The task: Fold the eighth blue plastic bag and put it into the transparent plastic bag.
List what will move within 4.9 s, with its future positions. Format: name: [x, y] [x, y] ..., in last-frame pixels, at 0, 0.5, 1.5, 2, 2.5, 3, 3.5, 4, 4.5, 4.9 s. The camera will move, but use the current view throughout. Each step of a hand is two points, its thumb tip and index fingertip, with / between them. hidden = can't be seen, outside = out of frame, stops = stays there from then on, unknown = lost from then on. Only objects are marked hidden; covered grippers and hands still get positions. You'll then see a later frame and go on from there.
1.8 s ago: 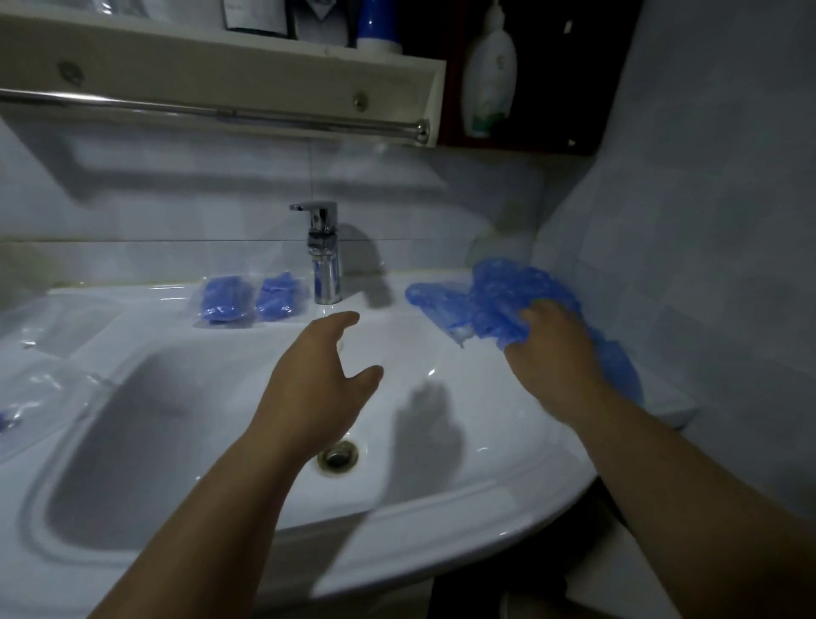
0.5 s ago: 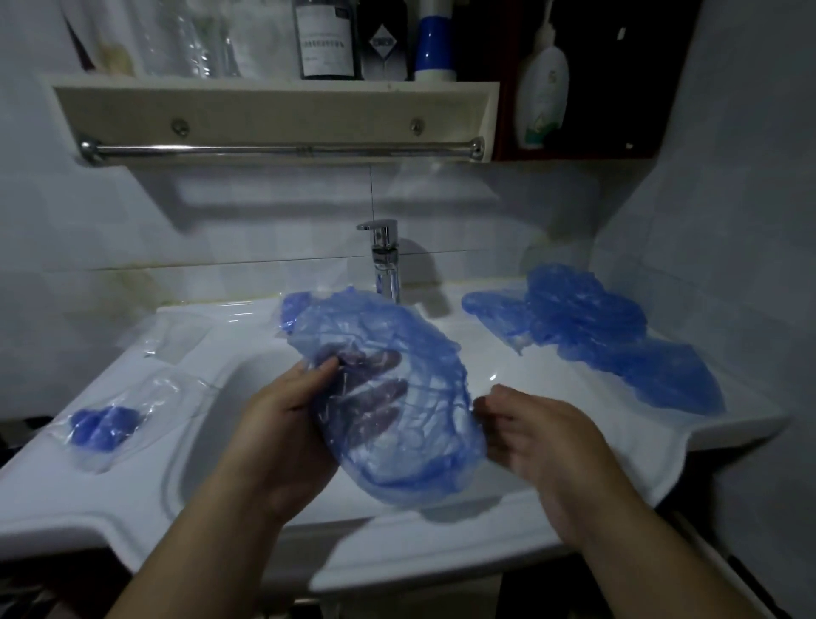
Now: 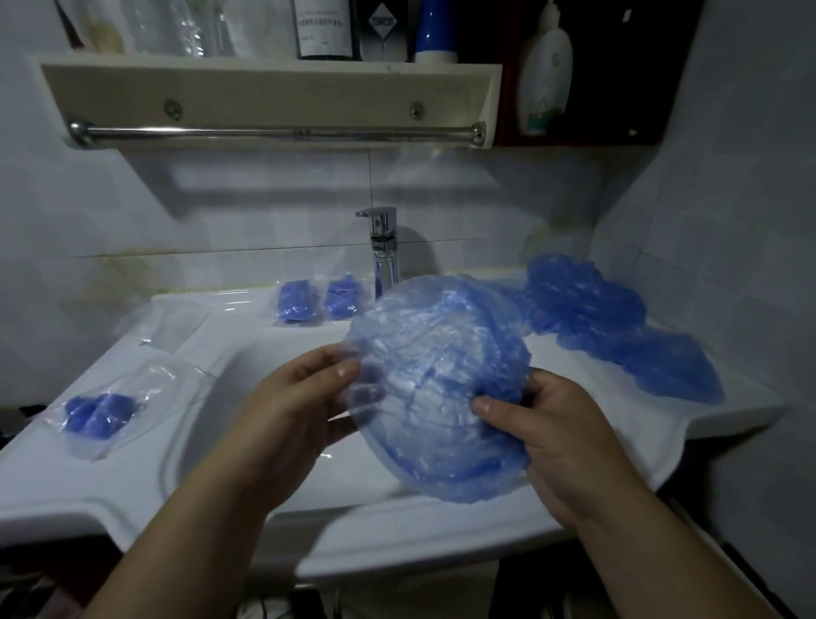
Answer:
blue plastic bag: [441, 385] [458, 433] [475, 538] [450, 482] [433, 478] [433, 487] [462, 491] [444, 501] [436, 522] [421, 515]
left hand: [374, 380]/[378, 357] [337, 352]/[366, 341] [411, 550]/[430, 539] [397, 481]/[379, 503] [378, 479]/[362, 447] [373, 476]/[351, 434] [438, 468]/[441, 466] [422, 509]/[416, 519] [423, 497]/[412, 519] [439, 594]/[447, 451]
right hand: [470, 408]/[469, 384] [499, 404]/[482, 385] [522, 534]/[495, 492] [500, 447]/[484, 435] [497, 454]/[493, 395] [508, 453]/[493, 410] [502, 448]/[491, 410] [425, 440]/[411, 411] [435, 493]/[421, 490] [440, 484]/[433, 497]

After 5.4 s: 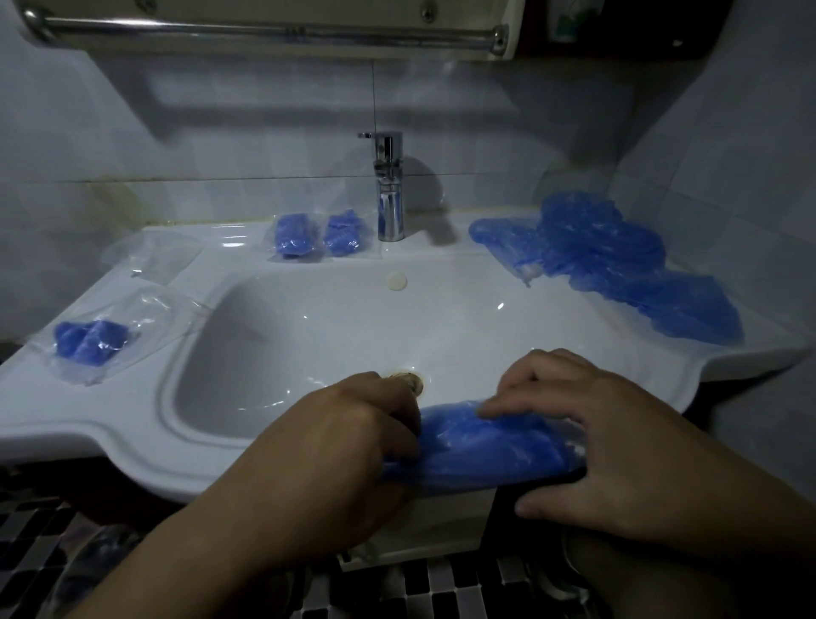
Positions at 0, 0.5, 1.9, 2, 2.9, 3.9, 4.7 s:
blue plastic bag: [472, 447] [440, 429] [428, 444] [429, 444] [467, 435] [421, 438] [526, 407]
left hand: [408, 491]/[407, 491] [386, 419]/[386, 396] [431, 503]/[422, 432] [418, 502]/[407, 442] [436, 443]/[425, 456] [336, 426]/[326, 438] [464, 542]/[451, 437]
right hand: [507, 515]/[469, 419] [505, 395]/[500, 386] [425, 494]/[427, 409] [435, 493]/[437, 405] [499, 452]/[492, 422] [473, 396]/[478, 397] [399, 447]/[386, 397]

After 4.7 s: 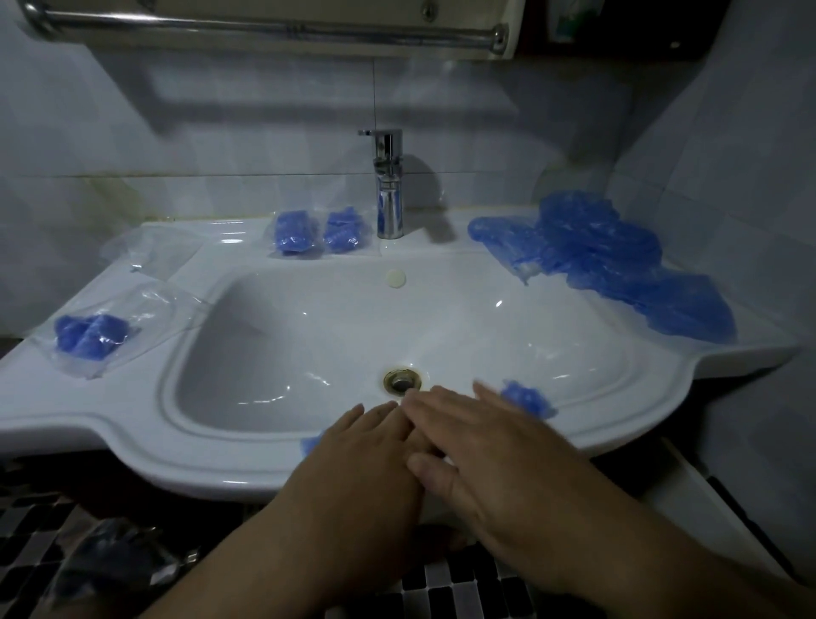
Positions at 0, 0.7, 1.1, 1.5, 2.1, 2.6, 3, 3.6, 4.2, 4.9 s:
blue plastic bag: [524, 401] [453, 426] [437, 417] [468, 482] [461, 474] [458, 468] [453, 451] [458, 453] [452, 430] [453, 442]
left hand: [463, 532]/[451, 431] [425, 502]/[451, 409] [453, 472]/[456, 430] [450, 451]/[448, 437] [471, 439]/[451, 440] [459, 452]/[445, 439] [453, 461]/[464, 453] [448, 445]/[456, 449] [448, 437]/[452, 425] [456, 460]/[467, 430]
right hand: [401, 438]/[387, 391] [452, 464]/[446, 382] [461, 429]/[447, 439] [485, 478]/[457, 466] [469, 466]/[486, 474] [465, 480]/[461, 468] [467, 460]/[471, 467] [462, 480]/[460, 460] [451, 443]/[463, 435] [465, 436]/[476, 457]

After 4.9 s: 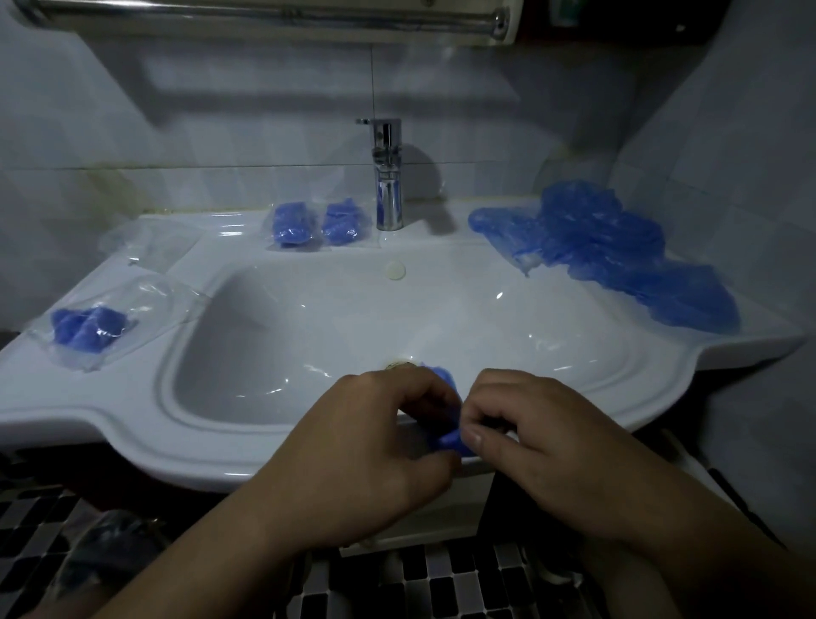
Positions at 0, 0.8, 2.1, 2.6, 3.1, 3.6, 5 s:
blue plastic bag: [451, 434] [449, 421] [443, 417] [443, 427] [380, 341] [327, 341] [360, 364]
large transparent plastic bag: [110, 320] [110, 320] [110, 320] [110, 320] [110, 320] [147, 302] [334, 371]
left hand: [454, 452]/[466, 422] [473, 470]/[451, 437] [439, 409]/[428, 406] [432, 399]/[429, 409] [381, 345]/[381, 374] [182, 322]/[106, 287] [377, 406]/[389, 358]
right hand: [464, 428]/[475, 449] [453, 464]/[456, 443] [438, 423]/[441, 399] [440, 438]/[430, 421] [386, 350]/[382, 327] [333, 335]/[326, 323] [369, 358]/[361, 356]

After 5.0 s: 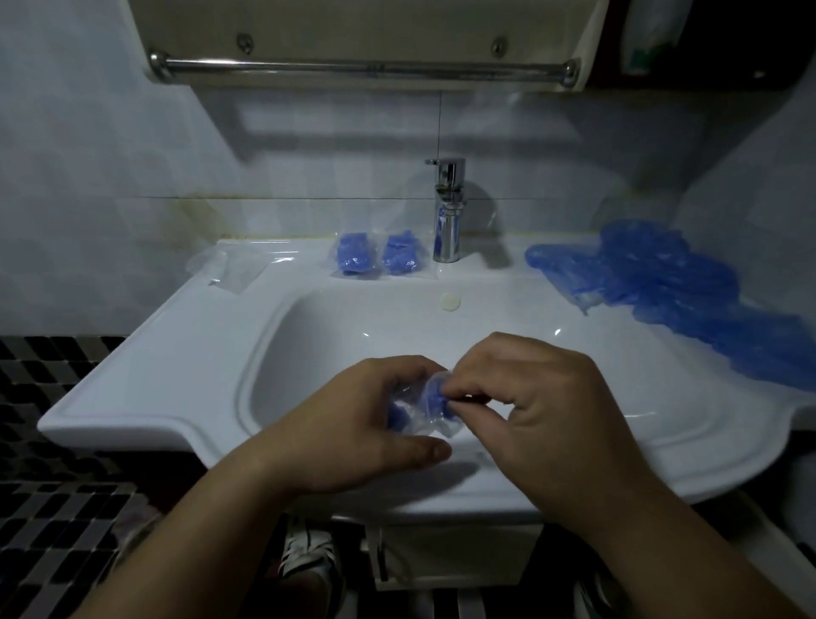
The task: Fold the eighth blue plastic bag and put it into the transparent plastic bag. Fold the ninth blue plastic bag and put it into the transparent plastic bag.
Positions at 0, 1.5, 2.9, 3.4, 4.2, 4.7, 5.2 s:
blue plastic bag: [573, 272] [573, 272] [573, 272] [577, 216] [542, 367] [517, 355] [552, 375]
large transparent plastic bag: [416, 406] [303, 337] [213, 341] stops
left hand: [450, 442]/[462, 395] [305, 349]/[297, 295] [536, 343]/[511, 283] [495, 340]/[482, 296] [528, 322]/[520, 315] [466, 306]/[494, 302] [540, 387]/[547, 325]
right hand: [448, 394]/[440, 392] [392, 419]/[373, 388] [596, 321]/[586, 291] [583, 264]/[606, 208] [595, 332]/[588, 307] [550, 364]/[559, 302] [599, 376]/[584, 357]

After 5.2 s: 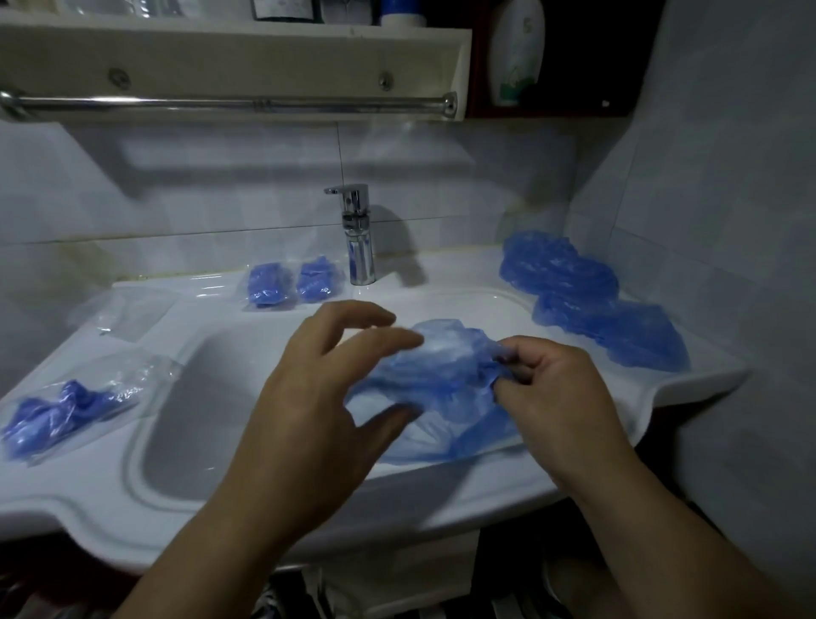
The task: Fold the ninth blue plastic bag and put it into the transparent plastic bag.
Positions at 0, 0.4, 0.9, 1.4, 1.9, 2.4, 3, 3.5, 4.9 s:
blue plastic bag: [440, 392] [454, 468] [440, 510] [450, 527] [435, 459] [420, 469] [462, 466] [466, 467] [458, 485]
left hand: [423, 407]/[422, 348] [429, 482]/[442, 477] [415, 565]/[433, 472] [384, 552]/[425, 511] [380, 442]/[376, 451] [360, 419]/[329, 381] [446, 457]/[441, 417] [435, 462]/[432, 477] [412, 514]/[407, 496]
right hand: [488, 384]/[468, 370] [484, 458]/[463, 440] [522, 516]/[498, 509] [515, 526]/[488, 503] [494, 427]/[527, 481] [476, 413]/[518, 466] [475, 409]/[509, 451] [480, 371]/[487, 389] [493, 520]/[454, 460]

